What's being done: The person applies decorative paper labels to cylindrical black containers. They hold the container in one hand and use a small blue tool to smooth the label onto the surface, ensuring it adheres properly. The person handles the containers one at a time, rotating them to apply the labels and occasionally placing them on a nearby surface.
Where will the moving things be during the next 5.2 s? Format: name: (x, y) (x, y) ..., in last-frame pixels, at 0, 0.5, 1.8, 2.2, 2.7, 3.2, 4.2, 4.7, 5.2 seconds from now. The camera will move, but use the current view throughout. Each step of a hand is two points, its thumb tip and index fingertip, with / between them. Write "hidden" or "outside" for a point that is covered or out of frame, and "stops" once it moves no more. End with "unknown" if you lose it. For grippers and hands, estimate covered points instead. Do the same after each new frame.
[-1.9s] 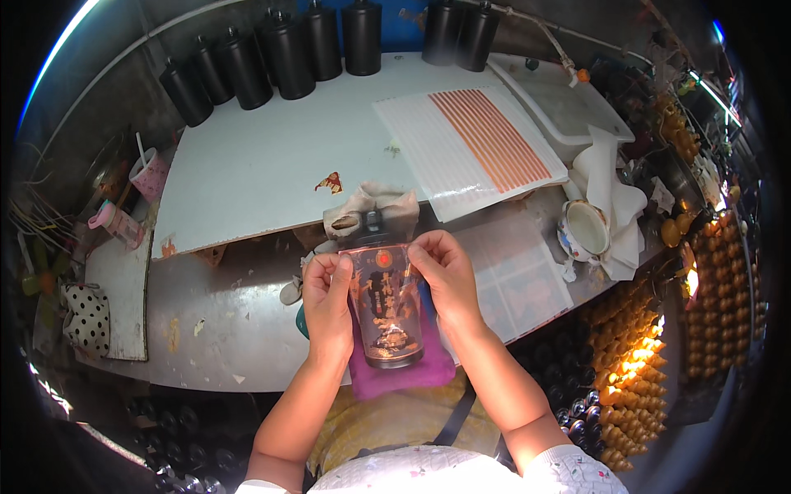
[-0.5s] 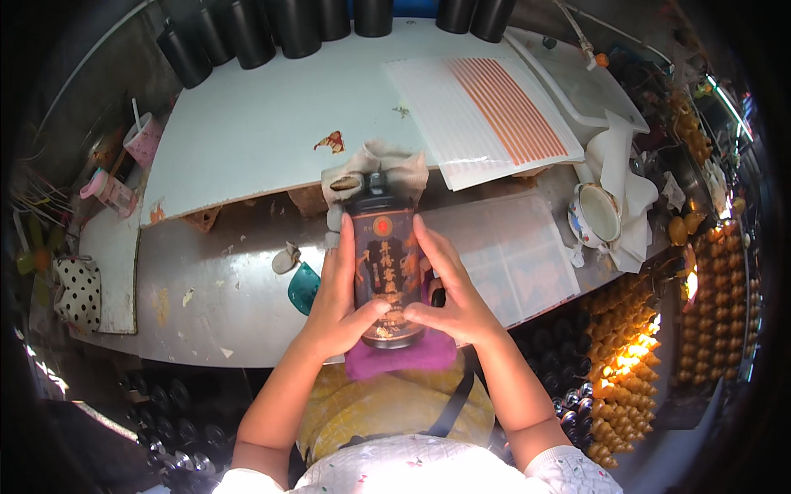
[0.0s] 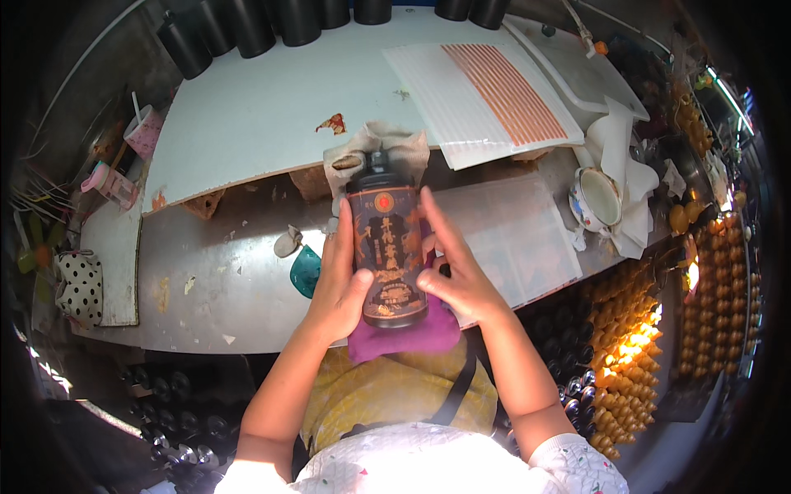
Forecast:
small blue scraper: hidden hidden hidden hidden hidden hidden (503, 248) (418, 276) (409, 190)
left hand: (371, 270)/(337, 204) (364, 290)/(348, 231) (388, 273)/(341, 198) (387, 274)/(335, 198) (392, 281)/(348, 206) (367, 279)/(343, 211) (397, 334)/(333, 233) (409, 327)/(341, 233) (414, 323)/(345, 236)
right hand: (410, 281)/(429, 190) (417, 289)/(422, 215) (397, 289)/(421, 188) (392, 287)/(429, 185) (395, 292)/(430, 189) (417, 296)/(432, 213) (521, 227)/(501, 216) (410, 267)/(397, 243) (398, 214)/(396, 190)

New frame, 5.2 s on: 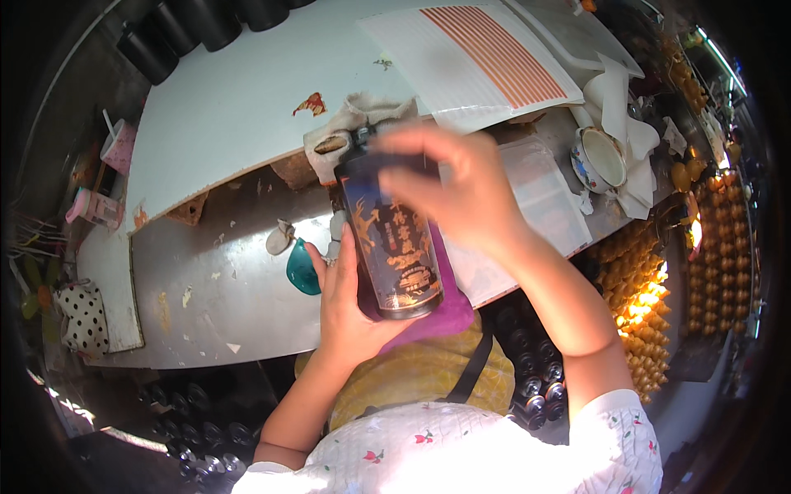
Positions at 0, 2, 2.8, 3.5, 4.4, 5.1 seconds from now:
black cylindrical bottle: (389, 230) (360, 239) (357, 241) (383, 230) (395, 233) (377, 237)
gold-printed decorative label: (394, 240) (361, 244) (358, 246) (386, 235) (404, 245) (399, 244)
small blue scraper: (398, 170) (443, 217) (423, 221) (410, 319) (471, 196) (493, 147)
left hand: (421, 310)/(335, 228) (398, 318)/(317, 240) (394, 325)/(318, 247) (416, 317)/(336, 235) (404, 319)/(349, 246) (407, 312)/(351, 247)
right hand: (389, 199)/(383, 172) (444, 217)/(464, 210) (426, 215)/(441, 210) (426, 320)/(417, 306) (372, 219)/(358, 203) (498, 98)/(497, 107)

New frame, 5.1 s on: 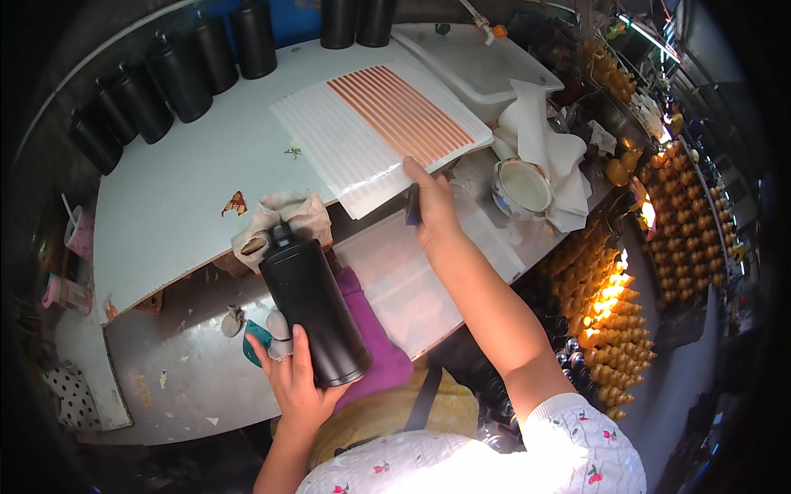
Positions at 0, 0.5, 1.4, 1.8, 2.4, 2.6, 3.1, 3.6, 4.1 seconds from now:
gold-printed decorative label: (336, 314) (333, 313) (328, 321) (319, 319) stops
small blue scraper: (413, 206) (412, 213) (471, 263) (478, 297) (397, 301) (414, 286) (424, 279) (427, 278) (431, 273)
thin orange decal strip: (371, 127) (383, 134) (445, 187) (459, 225) (325, 268) (309, 260) (327, 246) stops
left hand: (356, 371)/(293, 325) (359, 370)/(280, 311) (360, 369)/(277, 312) (347, 368)/(278, 284) (295, 330)/(277, 329) (266, 302)/(258, 303) (262, 277)/(261, 282) stops
right hand: (411, 159)/(414, 166) (423, 163)/(419, 173) (483, 191)/(500, 174) (482, 216)/(506, 179) (352, 231)/(343, 195) (379, 212)/(382, 193) (396, 208)/(400, 192) (400, 212)/(404, 196) (405, 210)/(409, 195)

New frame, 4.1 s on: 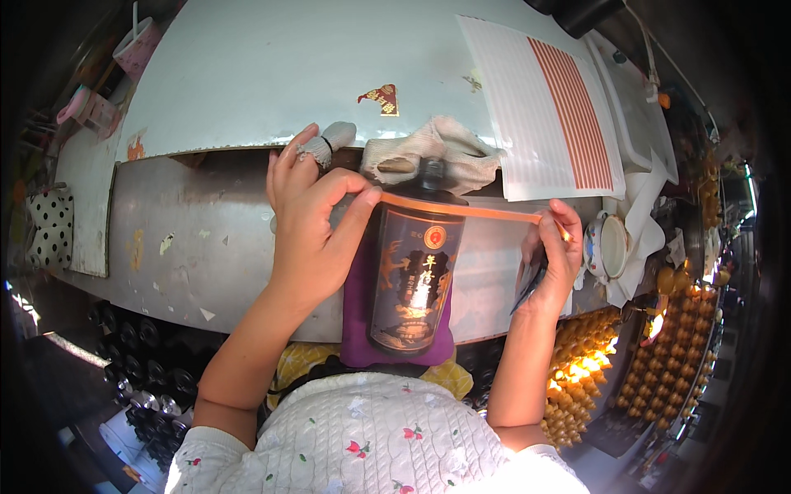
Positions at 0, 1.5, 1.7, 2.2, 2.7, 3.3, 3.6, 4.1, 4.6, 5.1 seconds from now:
black cylindrical bottle: (414, 270) (419, 261) (418, 261) (411, 253) (419, 251) (413, 259) (415, 259) (408, 258) stops
small blue scraper: (529, 287) (533, 283) (530, 289) (518, 296) (508, 296) (519, 308) (500, 285) (494, 288) (495, 298) (522, 305)
thin orange decal strip: (467, 211) (468, 212) (469, 213) (478, 216) (470, 216) (478, 222) (471, 215) (468, 213) (447, 214) (462, 214)
left hand: (370, 194)/(365, 194) (440, 302)/(380, 200) (435, 300)/(375, 205) (427, 295)/(461, 239) (424, 300)/(445, 225) (422, 294)/(405, 195) (422, 295)/(408, 197) (427, 302)/(443, 232) (414, 307)/(355, 197) (411, 300)/(369, 195)
right hand: (544, 216)/(554, 204) (546, 214)/(556, 203) (545, 216)/(555, 205) (531, 226)/(544, 213) (525, 225)/(534, 213) (534, 240)/(548, 225) (515, 221)/(522, 209) (507, 222)/(509, 211) (501, 230)/(511, 217) (525, 221)/(540, 212)

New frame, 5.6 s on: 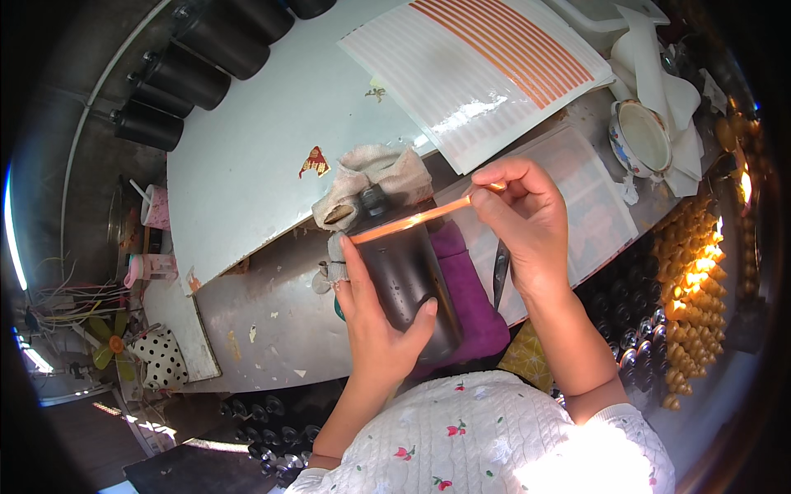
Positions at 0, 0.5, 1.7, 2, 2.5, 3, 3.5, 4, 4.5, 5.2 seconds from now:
small blue scraper: (501, 274) (503, 273) (487, 279) (497, 260) (492, 263) (497, 264) (487, 263) (495, 267) (482, 263) (471, 272)
left hand: (430, 304)/(343, 241) (424, 303)/(346, 246) (438, 301)/(341, 244) (437, 302)/(342, 245) (437, 297)/(411, 232) (429, 300)/(353, 236) (437, 296)/(368, 233) (426, 305)/(342, 246) (432, 303)/(333, 250) (420, 312)/(367, 246)
right hand: (473, 195)/(478, 178) (476, 198)/(481, 183) (450, 193)/(452, 176) (470, 190)/(472, 177) (466, 195)/(469, 184) (475, 197)/(481, 184) (469, 196)/(472, 185) (474, 195)/(479, 184) (460, 200)/(462, 190) (447, 204)/(453, 195)

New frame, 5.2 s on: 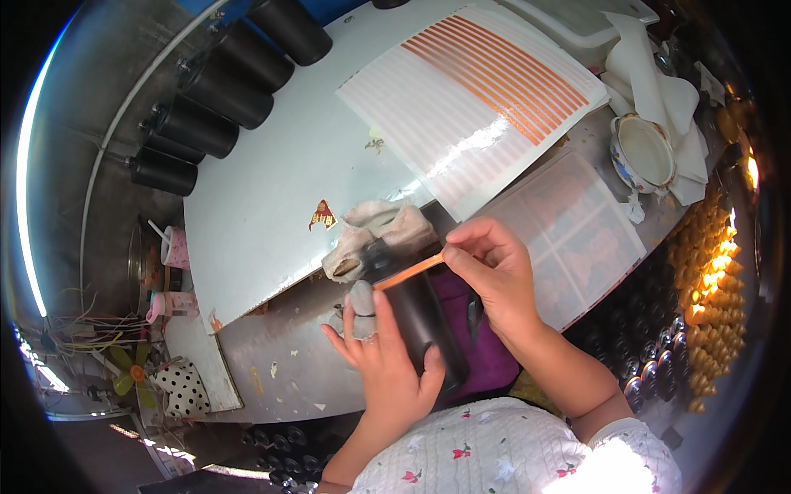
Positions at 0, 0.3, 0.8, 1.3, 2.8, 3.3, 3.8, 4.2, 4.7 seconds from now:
small blue scraper: (473, 314) (474, 316) (474, 316) (462, 327) (471, 309) hidden hidden hidden hidden
thin orange decal strip: (409, 272) (414, 268) (406, 273) (398, 277) (410, 272) (391, 279) (388, 282) (389, 281) (394, 281)
left hand: (429, 350)/(374, 294) (435, 339)/(391, 282) (439, 347)/(355, 296) (435, 349)/(353, 300) (434, 343)/(375, 288) (438, 342)/(350, 299) (437, 347)/(346, 295) (437, 345)/(361, 289) (437, 345)/(369, 290)
right hand: (448, 250)/(453, 241) (448, 254)/(453, 243) (447, 252)/(453, 240) (431, 259)/(437, 244) (444, 252)/(448, 242) (429, 267)/(426, 247) (411, 284)/(409, 266) (409, 277)/(422, 273) (415, 271)/(426, 273)

